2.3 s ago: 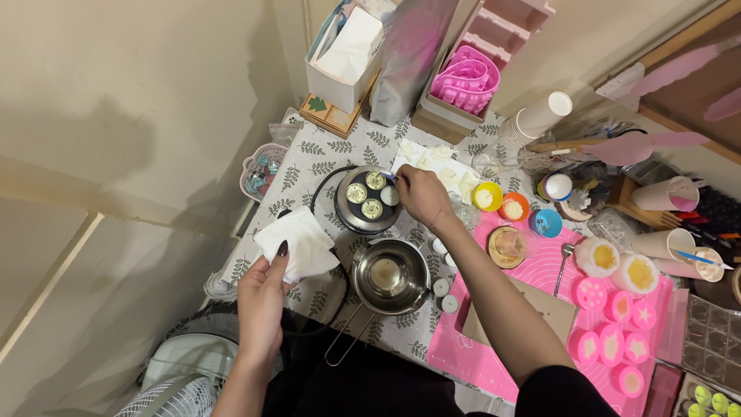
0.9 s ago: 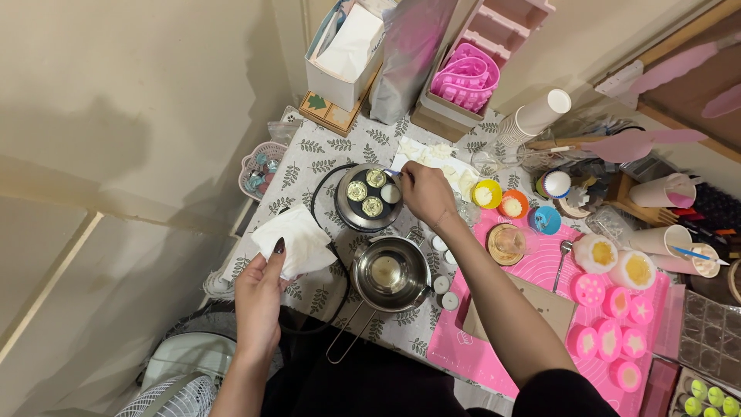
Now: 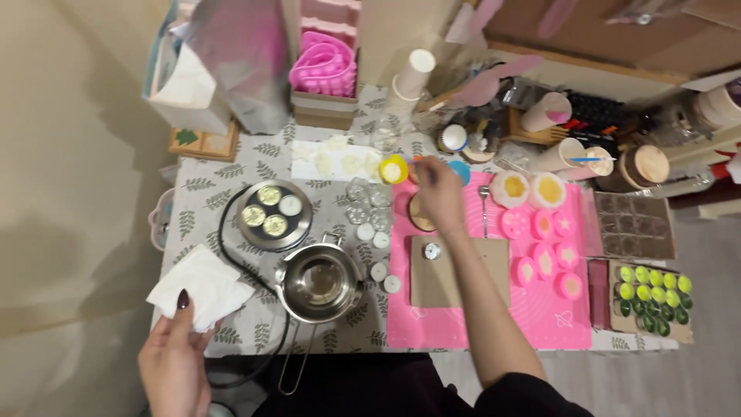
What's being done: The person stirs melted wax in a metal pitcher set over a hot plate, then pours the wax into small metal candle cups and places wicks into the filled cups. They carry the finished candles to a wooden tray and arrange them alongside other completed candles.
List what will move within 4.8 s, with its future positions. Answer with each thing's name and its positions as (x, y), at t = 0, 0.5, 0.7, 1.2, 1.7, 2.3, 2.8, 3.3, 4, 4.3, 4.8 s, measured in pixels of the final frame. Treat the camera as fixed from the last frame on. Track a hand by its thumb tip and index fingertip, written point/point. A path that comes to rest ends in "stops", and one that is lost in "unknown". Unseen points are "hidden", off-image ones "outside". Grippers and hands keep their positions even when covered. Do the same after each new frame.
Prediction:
white paper tissue: (201, 288) (248, 263) (249, 265) (245, 264) (232, 264) (194, 301) (194, 295) (191, 296) (187, 295) (204, 300) (226, 294)
blue tweezers: (412, 166) (472, 177) (471, 176) (473, 171) (445, 162) (284, 176) (288, 184) (288, 182) (334, 279) (347, 277) (351, 281)
metal tealight cup: (269, 195) (269, 195) (269, 195) (269, 195) (269, 195) (269, 195) (269, 195) (279, 185) (322, 282) (331, 277) (331, 271)
left hand: (183, 302)/(195, 293) (235, 278)/(238, 266) (237, 281)/(239, 272) (231, 279)/(239, 275) (221, 288)/(225, 277) (177, 324)/(195, 306) (177, 315)/(195, 297) (173, 314)/(194, 300) (170, 313)/(186, 298) (191, 314)/(205, 300) (214, 311)/(231, 305)
right hand: (420, 168)/(418, 165) (473, 175)/(472, 177) (472, 173)/(472, 175) (473, 168)/(475, 169) (450, 164)/(448, 160) (293, 180)/(294, 175) (294, 187)/(295, 183) (294, 186)/(298, 184) (340, 284)/(345, 281) (352, 272)/(355, 276) (358, 282)/(362, 286)

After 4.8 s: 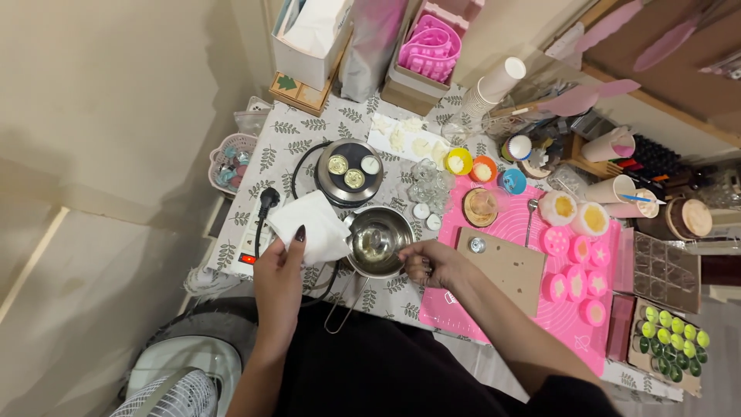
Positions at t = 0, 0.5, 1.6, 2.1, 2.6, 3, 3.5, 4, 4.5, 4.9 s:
white paper tissue: (309, 227) (326, 238) (360, 232) (368, 236) (332, 231) (339, 230) (345, 221) (336, 229) (288, 244) (288, 246)
blue tweezers: (397, 251) (396, 261) (395, 255) (396, 248) (408, 252) (443, 249) (506, 261) (509, 267) (397, 166) (384, 176)
metal tealight cup: (375, 241) (379, 240) (369, 248) (373, 247) (387, 246) (425, 239) (494, 250) stops
left hand: (300, 237)/(308, 239) (319, 255)/(319, 260) (348, 244)/(351, 233) (356, 249)/(354, 240) (318, 245)/(326, 243) (328, 246)/(329, 236) (332, 242)/(332, 232) (324, 249)/(326, 236) (275, 266)/(281, 257) (277, 267)/(284, 252)
right hand: (403, 253)/(407, 258) (402, 262)/(409, 266) (401, 254)/(406, 259) (404, 251)/(399, 260) (410, 261)/(413, 254) (447, 257)/(446, 256) (506, 268)/(507, 268) (507, 273)/(509, 272) (404, 172)/(402, 168) (386, 179)/(384, 174)

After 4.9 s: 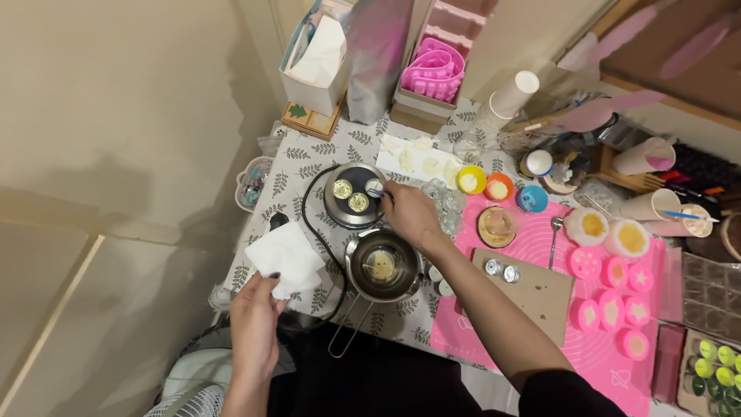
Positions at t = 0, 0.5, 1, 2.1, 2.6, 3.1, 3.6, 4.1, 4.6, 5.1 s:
white paper tissue: (285, 257) (287, 255) (284, 257) (316, 241) (349, 238) (350, 232) (311, 244) (303, 247) (298, 241) (298, 240)
blue tweezers: (382, 192) (371, 203) (373, 204) (377, 207) (478, 213) (553, 218) (396, 210) (390, 207) (390, 204) (396, 211)
metal tealight cup: (359, 203) (359, 203) (359, 203) (359, 203) (359, 203) (359, 203) (359, 203) (359, 203) (359, 203) (380, 203)
left hand: (272, 277)/(281, 263) (275, 274)/(285, 264) (274, 276)/(283, 262) (306, 261)/(312, 250) (340, 255)/(341, 245) (341, 254)/(343, 244) (303, 267)/(306, 252) (296, 269)/(301, 255) (290, 263)/(296, 247) (290, 261)/(296, 246)
right hand: (383, 195)/(383, 190) (379, 209)/(381, 203) (379, 209)/(380, 204) (379, 216)/(379, 214) (545, 219)/(539, 219) (552, 214)/(551, 217) (400, 218)/(402, 213) (394, 215)/(398, 212) (393, 214)/(397, 213) (400, 218)/(402, 215)

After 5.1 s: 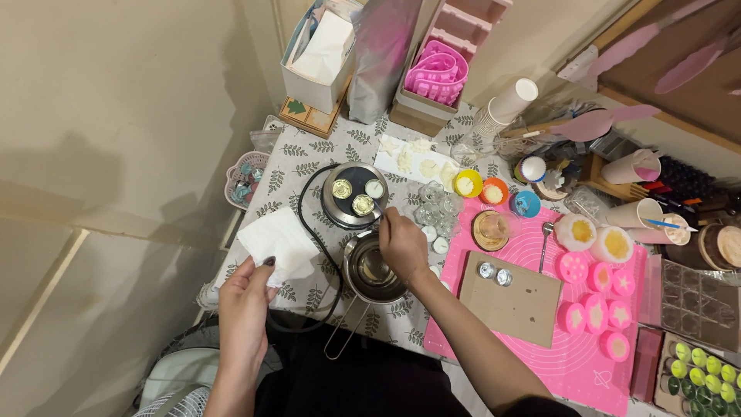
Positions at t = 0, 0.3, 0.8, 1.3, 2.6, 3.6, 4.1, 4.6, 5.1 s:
white paper tissue: (278, 243) (279, 244) (296, 245) (300, 253) (359, 264) (325, 260) (309, 269) (293, 282) (288, 281)
blue tweezers: (380, 213) (399, 247) (393, 289) (389, 298) (384, 291) (482, 302) (460, 257) (360, 202) (361, 198)
metal tealight cup: (364, 205) (380, 237) (379, 273) (376, 273) (369, 271) (474, 289) (478, 290) (483, 290) (487, 291)
left hand: (269, 265)/(276, 250) (270, 266)/(277, 251) (288, 263)/(294, 250) (289, 271)/(296, 262) (342, 272)/(342, 260) (310, 276)/(314, 267) (294, 287)/(298, 279) (281, 301)/(288, 287) (275, 302)/(282, 289)
right hand: (383, 221)/(385, 217) (404, 258)/(405, 252) (402, 287)/(398, 294) (396, 299)/(398, 304) (393, 290)/(396, 298) (483, 311)/(485, 312) (461, 265)/(462, 260) (363, 205)/(363, 201) (367, 203)/(364, 198)

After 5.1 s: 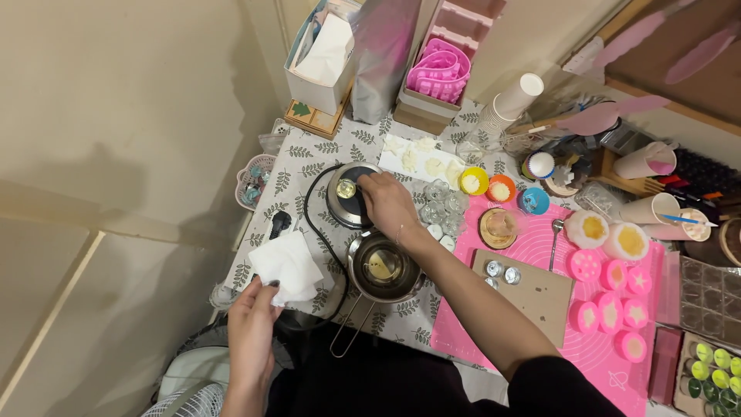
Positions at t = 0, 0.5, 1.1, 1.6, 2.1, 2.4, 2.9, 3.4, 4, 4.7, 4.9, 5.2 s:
white paper tissue: (286, 266) (298, 260) (310, 253) (312, 244) (395, 236) (398, 246) (322, 267) (280, 272) (267, 265) (279, 261) (288, 258) (295, 258)
blue tweezers: (358, 186) (360, 186) (356, 192) (363, 181) (467, 232) (564, 228) (554, 219) (358, 196) (351, 192) (385, 231) (391, 264) (400, 262)
metal tealight cup: (345, 189) (345, 189) (345, 189) (345, 189) (345, 189) (345, 189) (345, 189) (345, 189) (345, 189) (368, 223) (376, 258) (378, 253)
left hand: (272, 286)/(280, 274) (285, 279)/(291, 270) (296, 269)/(301, 255) (301, 263)/(306, 255) (380, 250)/(385, 240) (378, 262)/(384, 258) (315, 292)/(311, 266) (268, 298)/(271, 285) (250, 292)/(255, 278) (264, 285)/(268, 274) (270, 282)/(276, 273) (279, 280)/(284, 267)
right hand: (364, 191)/(361, 186) (371, 196)/(366, 189) (362, 195)/(360, 192) (371, 185)/(370, 185) (465, 234)/(464, 227) (562, 229)/(559, 230) (549, 212)/(548, 214) (369, 206)/(367, 196) (364, 203)/(357, 198) (395, 251)/(387, 243) (400, 279)/(393, 272) (399, 267)/(395, 266)

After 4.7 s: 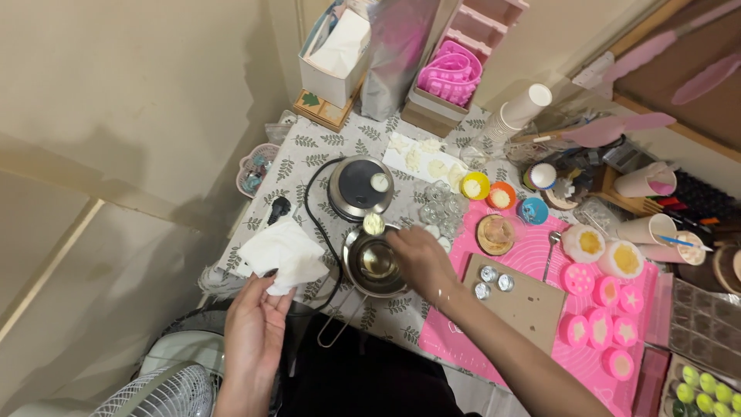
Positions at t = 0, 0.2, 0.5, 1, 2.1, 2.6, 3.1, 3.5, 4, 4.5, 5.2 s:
white paper tissue: (282, 255) (291, 253) (299, 253) (295, 252) (319, 260) (322, 254) (321, 251) (325, 252) (327, 251) (331, 245) (300, 295)
blue tweezers: (389, 232) (393, 265) (402, 264) (403, 262) (398, 267) (400, 267) (400, 265) (401, 262) (397, 270) (509, 303) (508, 297)
metal tealight cup: (373, 224) (378, 258) (380, 254) (382, 250) (379, 249) (381, 250) (382, 250) (380, 247) (385, 258) (502, 287) (519, 287)
left hand: (266, 278)/(271, 267) (273, 275)/(279, 267) (281, 274)/(288, 261) (278, 274)/(283, 262) (307, 277)/(308, 268) (309, 270)/(314, 258) (308, 267)/(313, 255) (313, 265)/(319, 254) (314, 265)/(318, 255) (319, 262)/(322, 249) (281, 293)/(289, 291)
right hand: (398, 252)/(391, 244) (402, 280)/(395, 273) (401, 269)/(397, 268) (407, 266)/(403, 267) (402, 267)/(398, 271) (403, 265)/(397, 268) (403, 266)/(399, 270) (403, 265)/(400, 267) (399, 280)/(398, 272) (509, 314)/(509, 307) (507, 300)/(506, 300)

